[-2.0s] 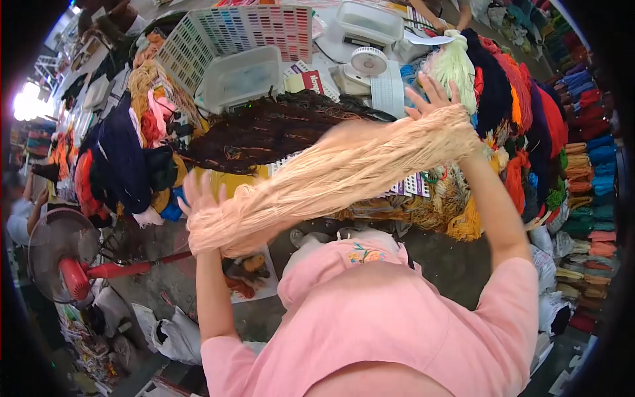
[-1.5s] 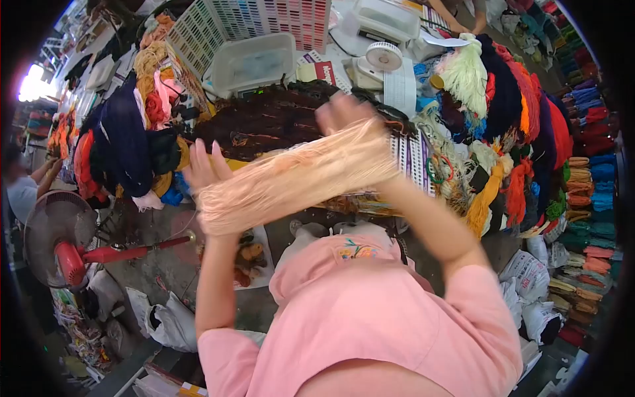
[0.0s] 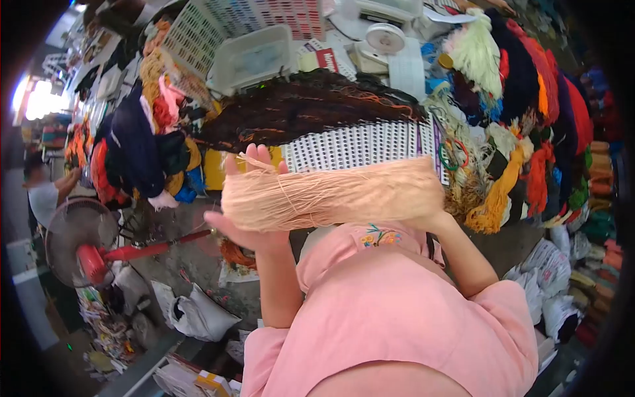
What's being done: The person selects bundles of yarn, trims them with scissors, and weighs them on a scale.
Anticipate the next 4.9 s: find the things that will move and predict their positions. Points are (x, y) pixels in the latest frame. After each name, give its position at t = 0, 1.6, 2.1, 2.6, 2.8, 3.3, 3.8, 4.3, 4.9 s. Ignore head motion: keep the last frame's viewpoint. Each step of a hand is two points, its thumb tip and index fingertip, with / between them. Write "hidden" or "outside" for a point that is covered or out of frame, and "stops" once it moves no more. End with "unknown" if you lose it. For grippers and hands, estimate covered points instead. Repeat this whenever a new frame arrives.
large peach yarn hank: (332, 195) (330, 220) (259, 253) (227, 224) (217, 209) (216, 249) (233, 246) (226, 248) (237, 237)
scissors with red and green handles: (449, 149) (447, 142) (488, 125) (353, 192) (322, 229) (270, 271) (279, 267) (261, 259) (264, 247)
left hand: (206, 215)/(230, 156) (204, 349)/(226, 282) (132, 320)/(126, 268) (114, 276)/(104, 235) (186, 215)/(138, 184) (182, 271)/(187, 236) (189, 254)/(213, 229) (201, 250)/(223, 218) (211, 231)/(238, 214)
right hand: (383, 207)/(381, 182) (443, 153)/(451, 138) (479, 142)/(490, 122) (359, 214)/(338, 196) (329, 238)/(316, 248) (272, 284)/(272, 283) (274, 283)/(272, 273) (261, 272)/(278, 274) (261, 255)/(274, 270)

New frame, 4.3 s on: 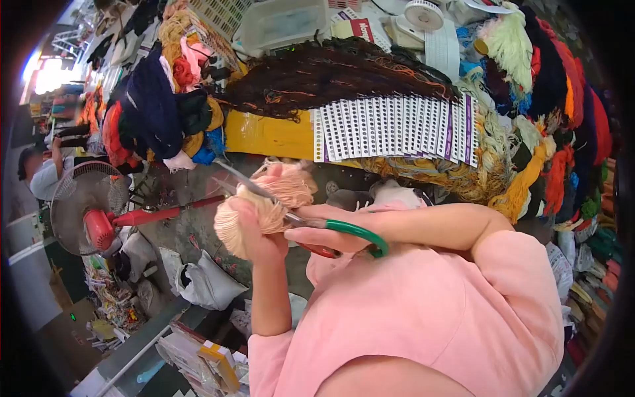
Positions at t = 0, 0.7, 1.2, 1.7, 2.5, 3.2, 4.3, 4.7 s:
large peach yarn hank: (260, 206) (270, 195) (255, 184) (260, 181) (271, 215) (214, 228) (242, 204) (214, 218)
scissors with red and green handles: (298, 220) (304, 206) (326, 201) (304, 201) (356, 178) (330, 229) (350, 211) (372, 162)
left hand: (231, 206)/(258, 173) (242, 186)/(273, 171) (209, 169)/(209, 143) (220, 182)/(233, 182) (281, 226)/(276, 204) (170, 230)/(164, 202) (198, 199)/(196, 173) (157, 223)/(156, 186)
right hand: (298, 235)/(312, 239) (301, 215)/(310, 235) (325, 209)/(325, 235) (306, 198)/(297, 225) (341, 209)/(336, 175) (336, 255)/(320, 229) (357, 239)/(342, 206) (365, 192)/(358, 169)

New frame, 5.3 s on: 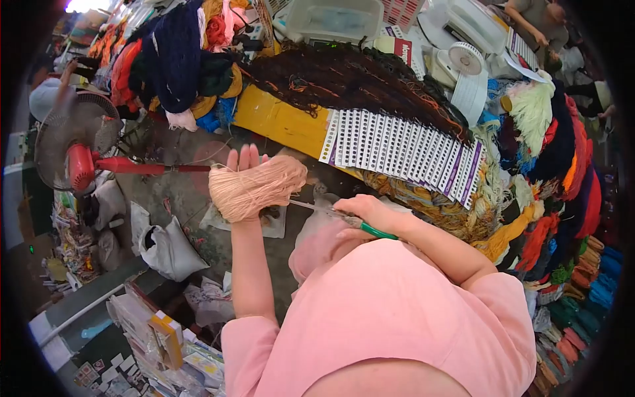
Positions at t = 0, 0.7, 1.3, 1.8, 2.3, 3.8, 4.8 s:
large peach yarn hank: (253, 187) (292, 177) (305, 213) (207, 213) (304, 204) (378, 164) (379, 237)
scissors with red and green handles: (345, 218) (362, 215) (420, 147) (320, 181) (368, 169) (444, 180) (499, 158)
left hand: (220, 176)/(236, 149) (267, 141)/(314, 127) (269, 164)/(307, 127) (114, 194)/(129, 181) (285, 192)/(321, 198) (317, 157)/(312, 154) (269, 251)/(312, 188)
right hand: (341, 235)/(340, 211) (355, 237)/(351, 204) (430, 145)/(401, 150) (319, 207)/(301, 193) (355, 202)/(350, 173) (450, 170)/(437, 194) (489, 166)/(495, 158)

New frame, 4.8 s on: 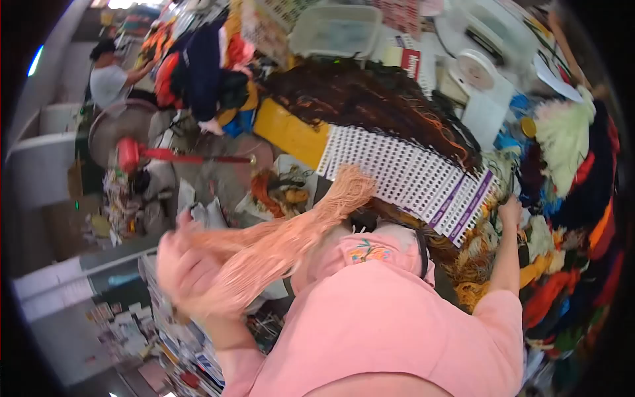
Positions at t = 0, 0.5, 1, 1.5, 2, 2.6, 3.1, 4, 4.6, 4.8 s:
large peach yarn hank: (253, 253) (208, 237) (214, 238) (206, 244) (197, 220) (153, 214) (133, 202) (125, 222) (108, 199) (103, 201)
left hand: (176, 240)/(187, 216) (186, 217)/(202, 197) (240, 238)/(244, 237) (195, 225)/(204, 215) (186, 204)/(191, 212) (117, 223)/(125, 196) (81, 202)/(81, 204) (35, 234)/(38, 244) (31, 200)/(34, 199) (44, 210)/(46, 204)
right hand: (498, 201)/(508, 193) (224, 257)/(228, 244) (221, 239)/(216, 243) (210, 264)/(211, 264) (211, 240)/(207, 237) (271, 206)/(274, 212) (273, 213)/(270, 197) (276, 214)/(287, 212) (206, 229)/(200, 225) (172, 212)/(172, 206)

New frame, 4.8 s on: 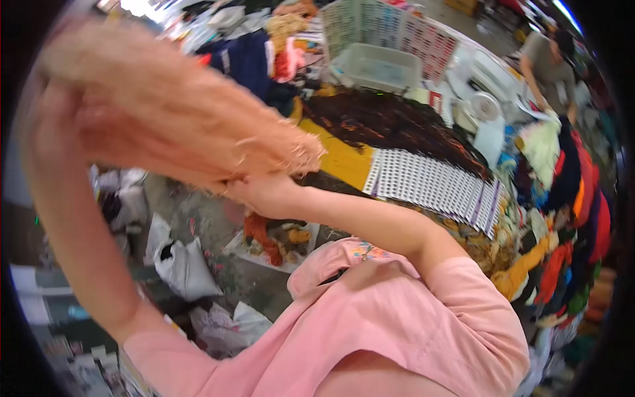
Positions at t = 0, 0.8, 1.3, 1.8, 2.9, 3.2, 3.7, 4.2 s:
large peach yarn hank: (174, 109) (224, 142) (302, 177) (314, 163) (309, 166) (304, 163) (291, 151) (306, 148)
dark brown yarn bundle: (395, 124) (395, 124) (385, 128) (375, 130) (377, 124) stops
left hand: (59, 43)/(70, 36) (177, 112)/(186, 118) (264, 176)/(271, 180) (291, 168)/(296, 170) (288, 174)/(292, 178) (286, 174)/(290, 179) (281, 152)/(285, 153) (289, 148)/(295, 150)
right hand: (244, 195)/(241, 189) (396, 164)/(401, 154) (376, 125)/(375, 120) (362, 127)/(362, 113) (379, 87)/(378, 88) (381, 113)/(382, 113) (392, 116)/(393, 116) (384, 105)/(386, 107)

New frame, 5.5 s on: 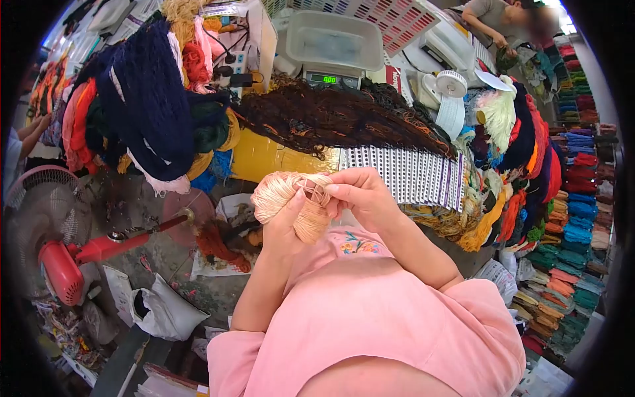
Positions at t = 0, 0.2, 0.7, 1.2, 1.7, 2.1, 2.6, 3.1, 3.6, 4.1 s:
large peach yarn hank: (293, 203) (285, 201) (273, 200) (227, 239) (202, 283) (247, 239) (275, 182) (280, 192) (290, 190) (296, 187)
small bunch of peach yarn strands: hidden hidden (308, 164) (377, 118) (370, 62) (341, 34) (347, 46) stops
left hand: (304, 191)/(321, 176) (304, 192)/(319, 180) (279, 191)/(295, 180) (175, 281)/(179, 287) (194, 277)/(195, 268) (215, 265)/(218, 255) (269, 188)/(282, 182) (271, 180)/(284, 169) (295, 178)/(313, 162) (294, 174)/(321, 161)
right hand: (330, 189)/(320, 191) (319, 194)/(310, 196) (327, 163)/(321, 174) (462, 65)/(459, 66) outside (358, 40)/(360, 43) (311, 199)/(294, 181) (319, 215)/(309, 202) (322, 181)/(317, 183) (330, 181)/(324, 181)

